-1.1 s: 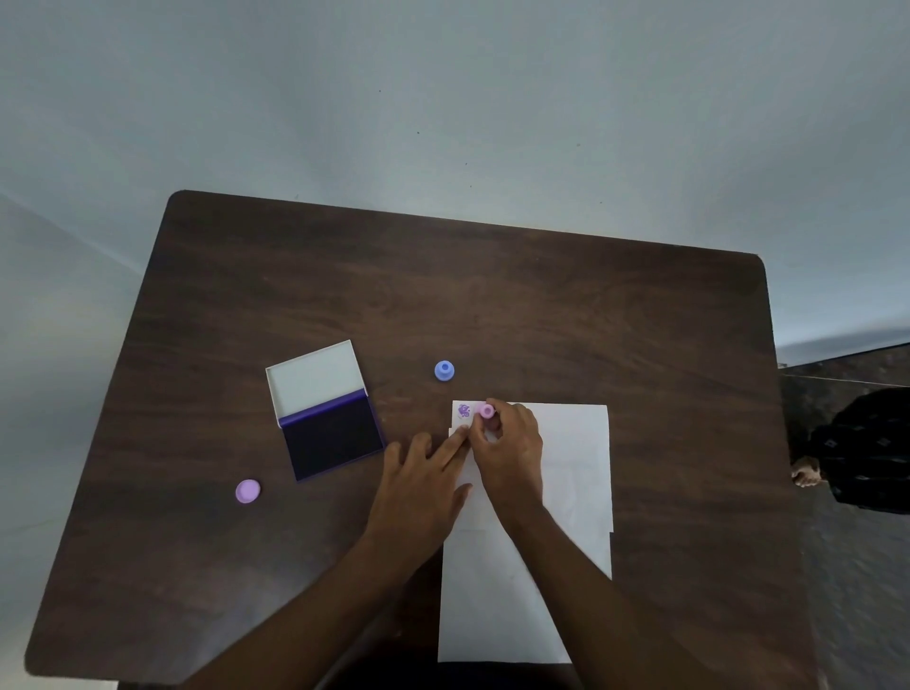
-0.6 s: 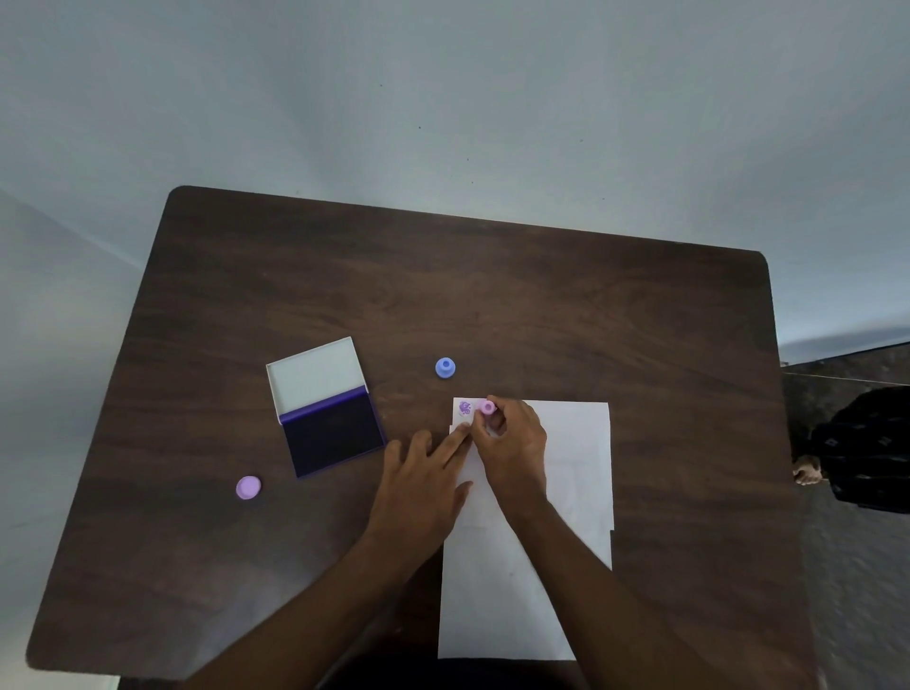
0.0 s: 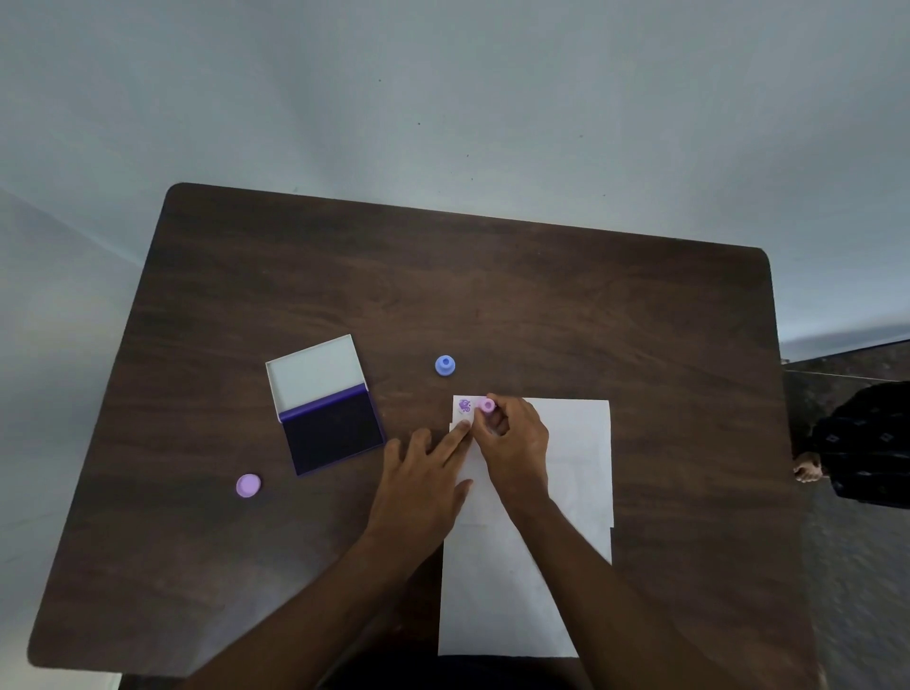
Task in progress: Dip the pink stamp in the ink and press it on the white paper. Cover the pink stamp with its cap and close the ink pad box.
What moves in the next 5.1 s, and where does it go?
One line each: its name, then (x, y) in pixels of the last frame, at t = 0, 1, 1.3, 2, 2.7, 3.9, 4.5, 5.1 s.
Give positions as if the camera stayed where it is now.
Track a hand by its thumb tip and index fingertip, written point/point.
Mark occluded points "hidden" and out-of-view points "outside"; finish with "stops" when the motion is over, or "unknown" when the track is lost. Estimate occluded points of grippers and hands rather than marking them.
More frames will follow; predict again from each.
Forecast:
pink stamp: (488, 405) (507, 398) (506, 402) (409, 408) (275, 453) (249, 482) (264, 474) (261, 471)
pink round stamp cap: (249, 485) (249, 485) (249, 485) (249, 485) (249, 485) (245, 486) (264, 473) (257, 474)
left hand: (478, 477)/(462, 427) (476, 462)/(468, 420) (469, 442)/(471, 412) (374, 448)/(373, 437) (236, 510)/(215, 489) (259, 496)/(241, 461) (257, 475)/(249, 440) (255, 484)/(249, 462)
right hand: (470, 415)/(490, 404) (500, 394)/(503, 395) (497, 396)/(501, 397) (407, 404)/(409, 397) (284, 444)/(279, 447) (251, 477)/(257, 471) (263, 472)/(274, 461) (254, 470)/(265, 459)

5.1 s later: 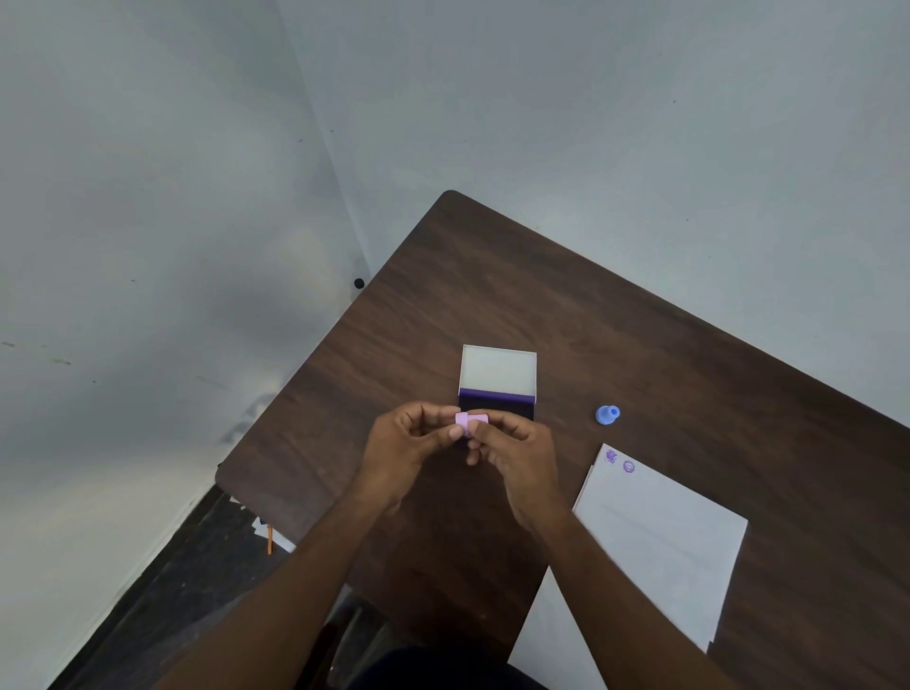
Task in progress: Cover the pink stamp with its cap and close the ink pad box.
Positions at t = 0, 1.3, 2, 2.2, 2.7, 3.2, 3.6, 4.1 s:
pink stamp: (476, 423) (602, 403) stops
pink round stamp cap: (462, 424) (591, 403) stops
left hand: (460, 431)/(457, 413) (557, 417)/(570, 406) (556, 406)/(566, 395) (550, 405)/(564, 394) (494, 394)/(515, 379) (447, 373)/(457, 360) (455, 362)/(463, 355) (458, 360)/(467, 351)
right hand: (468, 419)/(469, 416) (608, 398)/(609, 414) (592, 401)/(603, 397) (594, 397)/(605, 392) (597, 394)/(597, 381) (532, 377)/(534, 363) (537, 375)/(530, 380) (543, 369)/(534, 370)

